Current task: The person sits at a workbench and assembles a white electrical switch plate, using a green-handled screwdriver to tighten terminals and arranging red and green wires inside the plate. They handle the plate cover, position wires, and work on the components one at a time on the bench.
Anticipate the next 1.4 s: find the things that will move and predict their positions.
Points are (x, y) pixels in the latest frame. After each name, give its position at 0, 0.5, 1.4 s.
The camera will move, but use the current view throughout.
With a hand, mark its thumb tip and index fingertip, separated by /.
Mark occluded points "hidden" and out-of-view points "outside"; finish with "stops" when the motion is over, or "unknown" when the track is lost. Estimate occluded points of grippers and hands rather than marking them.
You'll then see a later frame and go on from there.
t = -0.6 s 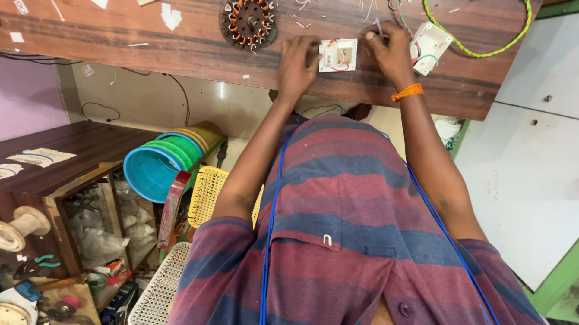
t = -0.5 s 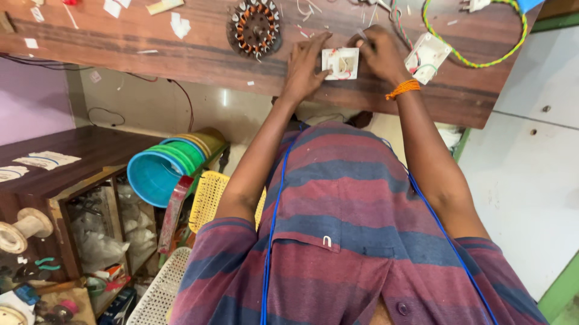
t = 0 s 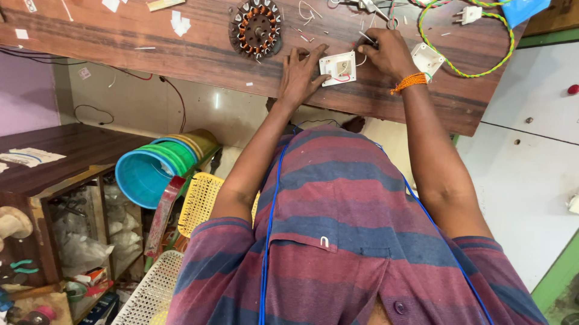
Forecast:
white switch plate with red wire: (337, 69) (336, 48) (364, 32)
small metal hand tool: (368, 39) (390, 34) (332, 111)
left hand: (329, 78)/(324, 43) (318, 47)/(324, 17) (244, 107)/(242, 101)
right hand: (356, 48)/(359, 42) (373, 36)/(376, 27) (324, 107)/(322, 103)

